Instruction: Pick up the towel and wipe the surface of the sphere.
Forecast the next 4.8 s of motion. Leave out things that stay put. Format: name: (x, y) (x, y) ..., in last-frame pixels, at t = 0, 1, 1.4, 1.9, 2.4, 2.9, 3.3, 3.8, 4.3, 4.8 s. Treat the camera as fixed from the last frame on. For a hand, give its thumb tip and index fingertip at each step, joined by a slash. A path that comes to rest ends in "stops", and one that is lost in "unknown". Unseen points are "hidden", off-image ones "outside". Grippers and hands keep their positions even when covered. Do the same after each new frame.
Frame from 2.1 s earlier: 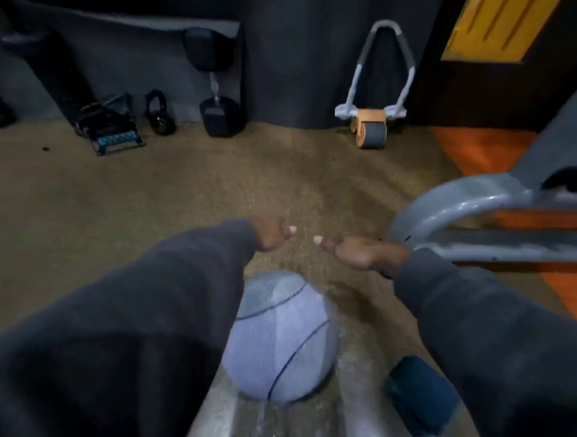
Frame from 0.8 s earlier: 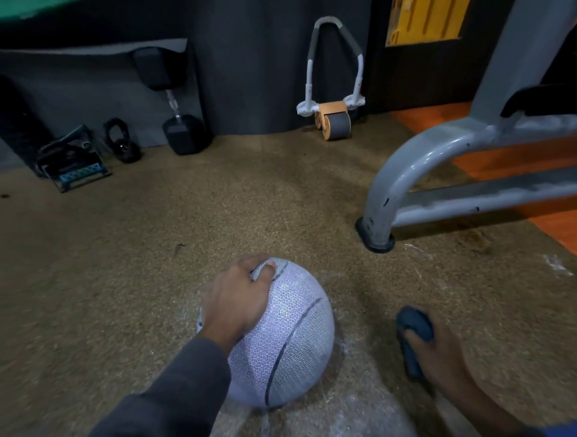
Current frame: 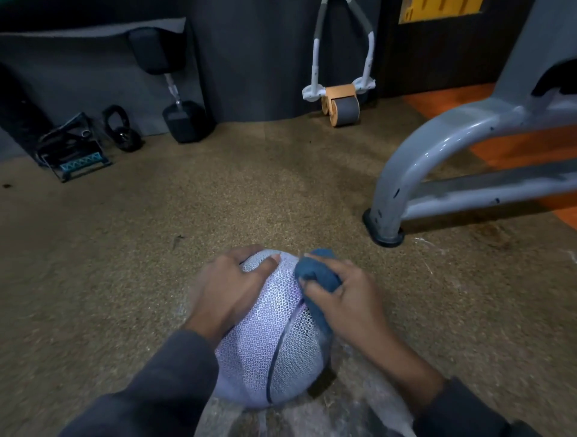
teal towel: (316, 283) (305, 316) (306, 320) (320, 300) (320, 298) (299, 327) (296, 337) (309, 317) (306, 310) (290, 328)
left hand: (276, 249)/(262, 241) (278, 254)/(263, 242) (280, 256)/(267, 244) (279, 255)/(267, 244) (269, 254)/(272, 247) (261, 252)/(267, 245) (263, 252)/(266, 246) (263, 252)/(264, 247) (267, 254)/(268, 248) (268, 258)/(272, 251)
right hand: (303, 285)/(302, 251) (294, 338)/(287, 290) (290, 343)/(284, 294) (306, 312)/(303, 275) (306, 308)/(303, 273) (285, 348)/(281, 302) (284, 364)/(283, 312) (294, 335)/(294, 292) (293, 329)/(292, 288) (279, 356)/(276, 311)

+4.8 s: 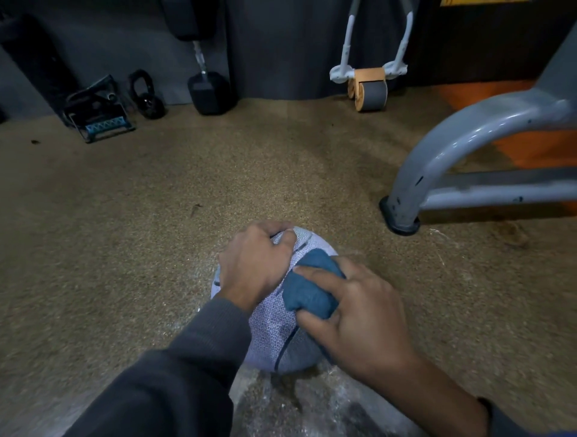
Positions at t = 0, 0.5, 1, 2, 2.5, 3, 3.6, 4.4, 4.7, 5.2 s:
teal towel: (311, 288) (323, 269) (313, 272) (326, 262) (326, 259) (313, 284) (328, 260) (322, 265) (309, 268) (312, 271)
purple and grey medicine ball: (279, 299) (281, 298) (278, 298) (280, 300) (282, 304) (282, 309) (284, 311) (281, 309) (272, 307) (271, 303)
left hand: (289, 227)/(293, 222) (288, 224)/(289, 221) (285, 225)/(287, 221) (285, 227)/(288, 221) (283, 230)/(290, 227) (288, 235)/(298, 234) (287, 239)/(297, 236) (285, 242)/(293, 236) (275, 246)/(271, 233) (281, 246)/(282, 232)
right hand: (297, 312)/(295, 274) (305, 286)/(304, 252) (297, 291)/(297, 256) (310, 278)/(308, 247) (306, 272)/(304, 244) (301, 302)/(291, 264) (310, 269)/(309, 245) (302, 278)/(300, 241) (285, 286)/(296, 238) (300, 284)/(296, 252)

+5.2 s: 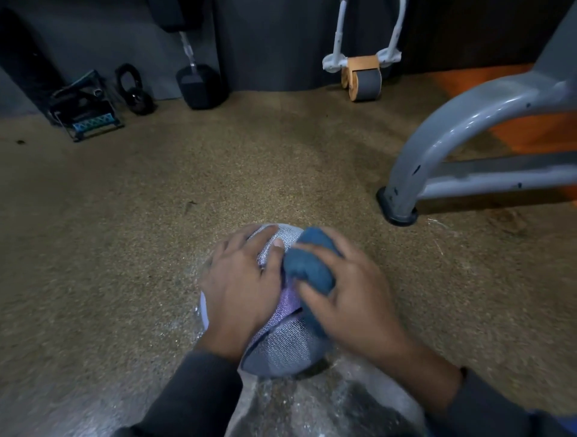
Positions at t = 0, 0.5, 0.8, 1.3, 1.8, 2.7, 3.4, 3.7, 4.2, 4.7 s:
teal towel: (309, 267) (318, 258) (309, 292) (306, 246) (304, 249) (306, 236) (297, 265) (316, 234) (311, 235) (296, 240)
purple and grey medicine ball: (269, 300) (272, 300) (270, 299) (275, 299) (268, 294) (266, 289) (254, 284) (261, 284) (265, 289) (262, 289)
left hand: (277, 242)/(278, 227) (280, 239)/(284, 224) (272, 235)/(275, 225) (279, 238)/(286, 224) (269, 230)/(276, 221) (264, 224)/(273, 219) (265, 213)/(264, 208) (270, 211)/(269, 205) (272, 218)/(270, 209) (267, 221)/(267, 211)
right hand: (298, 280)/(293, 247) (303, 262)/(296, 239) (296, 311)/(291, 267) (291, 248)/(288, 225) (289, 249)/(289, 223) (286, 232)/(290, 216) (289, 271)/(288, 236) (306, 231)/(301, 226) (300, 233)/(295, 230) (287, 240)/(278, 227)

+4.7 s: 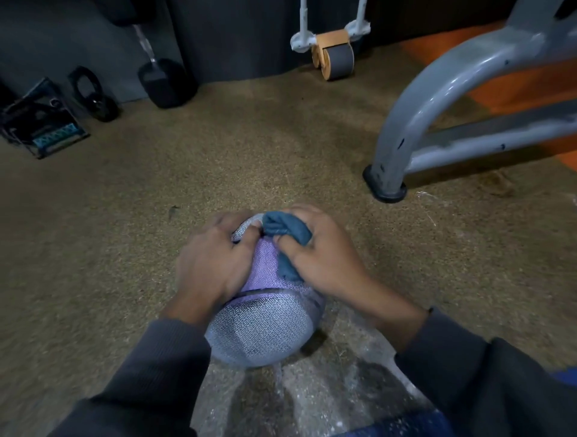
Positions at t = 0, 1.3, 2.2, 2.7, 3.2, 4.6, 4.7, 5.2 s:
teal towel: (288, 234) (308, 262) (312, 262) (305, 268) (266, 272) (287, 246) (311, 233) (325, 286)
left hand: (254, 218)/(253, 207) (241, 215)/(236, 210) (234, 215)/(224, 212) (230, 217)/(221, 213) (226, 223)/(219, 217) (260, 232)/(268, 220) (269, 233)/(274, 218) (242, 222)/(218, 223)
right hand: (277, 236)/(267, 223) (297, 262)/(290, 239) (301, 259)/(295, 239) (293, 265)/(287, 240) (260, 284)/(255, 248) (277, 246)/(268, 231) (303, 229)/(299, 235) (316, 275)/(318, 254)

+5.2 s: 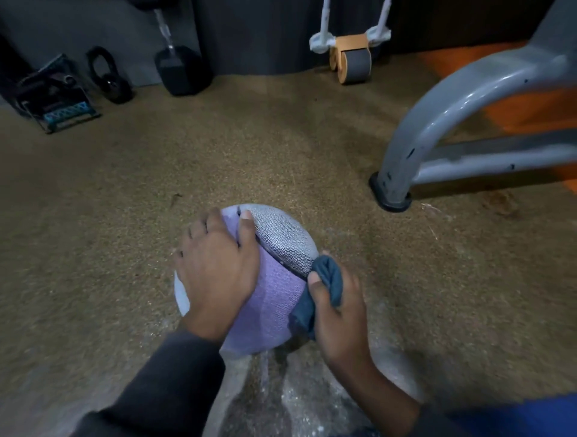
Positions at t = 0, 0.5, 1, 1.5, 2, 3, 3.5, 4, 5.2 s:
teal towel: (321, 288) (303, 255) (316, 238) (295, 242) (286, 237) (300, 272) (296, 246) (303, 219) (318, 233)
purple and grey medicine ball: (247, 278) (250, 274) (254, 273) (247, 274) (252, 275) (258, 274) (258, 278) (260, 284) (264, 286)
left hand: (244, 215)/(220, 214) (246, 214)/(230, 204) (256, 209)/(247, 201) (246, 210)/(247, 197) (258, 208)/(262, 197) (264, 207)/(265, 196) (267, 212)/(273, 199) (264, 231)/(258, 196) (283, 237)/(275, 199)
right hand: (312, 275)/(317, 255) (295, 237)/(294, 221) (308, 215)/(303, 223) (284, 221)/(283, 212) (269, 208)/(268, 195) (295, 274)/(285, 243) (283, 236)/(275, 227) (284, 210)/(280, 213) (303, 223)/(307, 229)

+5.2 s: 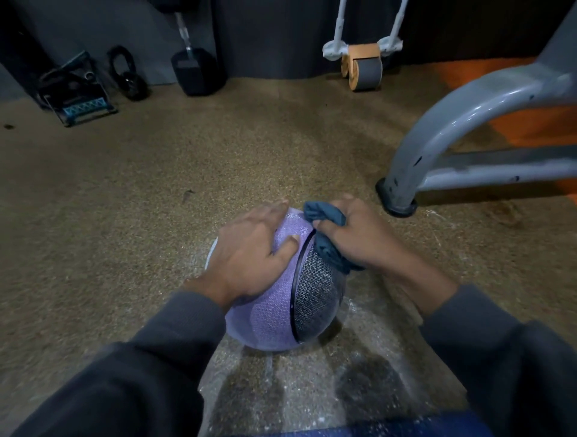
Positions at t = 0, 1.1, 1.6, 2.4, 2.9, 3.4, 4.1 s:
teal towel: (327, 232) (332, 238) (343, 243) (342, 239) (339, 245) (318, 253) (340, 236)
purple and grey medicine ball: (275, 278) (277, 279) (281, 276) (281, 279) (283, 281) (280, 283) (285, 286)
left hand: (295, 233)/(288, 198) (286, 219)/(263, 198) (297, 219)/(285, 201) (296, 222)/(291, 206) (299, 225)/(297, 206) (293, 230)/(296, 210) (308, 237)/(307, 214)
right hand: (313, 221)/(317, 227) (320, 217)/(331, 239) (333, 217)/(337, 234) (331, 211)/(344, 236) (328, 219)/(333, 239) (306, 232)/(302, 234) (321, 210)/(322, 214)

